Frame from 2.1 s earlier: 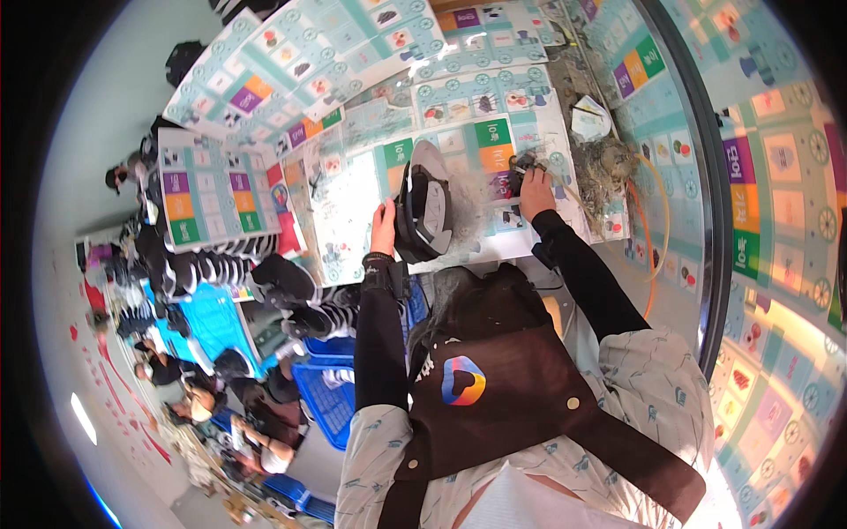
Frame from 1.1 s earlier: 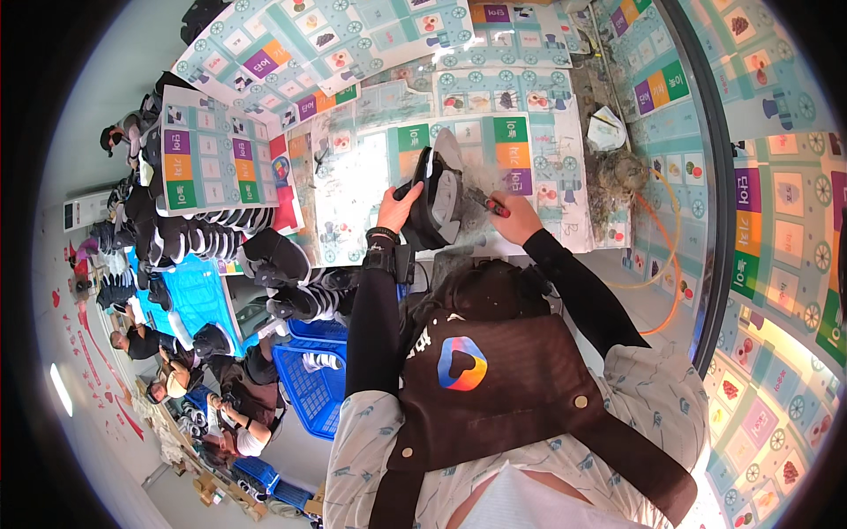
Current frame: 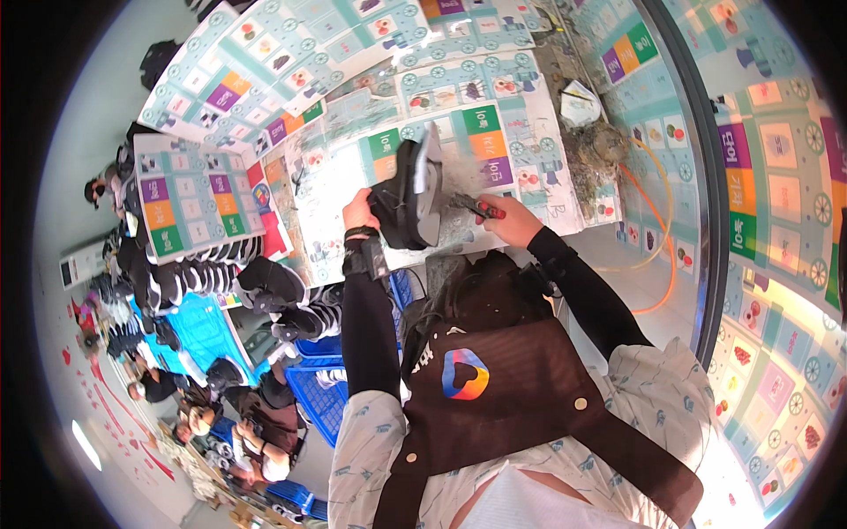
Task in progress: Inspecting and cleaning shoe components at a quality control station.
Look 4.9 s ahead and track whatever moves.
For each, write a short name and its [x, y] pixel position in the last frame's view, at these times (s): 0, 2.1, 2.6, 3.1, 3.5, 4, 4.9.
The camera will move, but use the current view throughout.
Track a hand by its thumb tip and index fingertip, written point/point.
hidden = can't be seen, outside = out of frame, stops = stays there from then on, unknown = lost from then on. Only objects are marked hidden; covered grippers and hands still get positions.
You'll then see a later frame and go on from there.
stack of black and grey shoe uppers: [409, 193] [447, 177] [410, 195] [413, 187] [410, 187] [407, 199] [403, 192]
red-handled spray gun with hose: [476, 206] [496, 209] [480, 197] [486, 185] [491, 182] [480, 188] [452, 190]
left hand: [363, 185]/[367, 185] [389, 159]/[397, 160] [384, 181]/[362, 185] [392, 180]/[368, 185] [391, 181]/[364, 184] [385, 183]/[369, 182] [378, 179]/[358, 185]
right hand: [486, 219]/[480, 210] [487, 216]/[482, 208] [491, 210]/[480, 197] [494, 196]/[485, 191] [497, 194]/[485, 186] [490, 203]/[478, 187] [463, 200]/[458, 189]

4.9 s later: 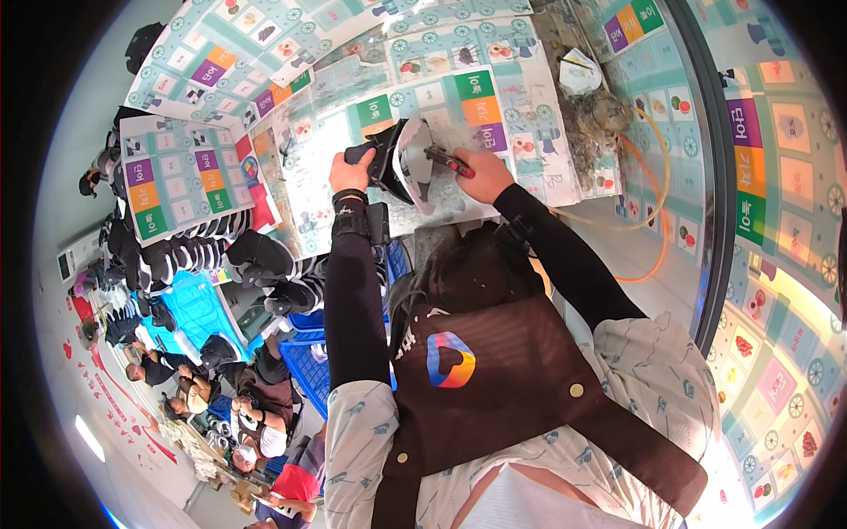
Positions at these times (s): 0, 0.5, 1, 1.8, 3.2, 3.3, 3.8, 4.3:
stack of black and grey shoe uppers: [400, 161] [401, 161] [399, 183] [403, 193] [405, 192] [405, 192] [402, 179] [395, 176]
red-handled spray gun with hose: [450, 161] [454, 158] [453, 176] [460, 179] [456, 199] [455, 203] [467, 183] [508, 141]
left hand: [374, 147]/[353, 154] [375, 144]/[353, 154] [373, 169]/[356, 174] [373, 180]/[358, 184] [375, 180]/[360, 185] [375, 182]/[360, 187] [373, 175]/[356, 178] [397, 188]/[382, 176]
right hand: [462, 172]/[457, 161] [463, 171]/[462, 160] [463, 181]/[458, 170] [463, 191]/[455, 177] [467, 211]/[467, 208] [467, 216]/[468, 216] [472, 200]/[468, 192] [512, 162]/[499, 150]

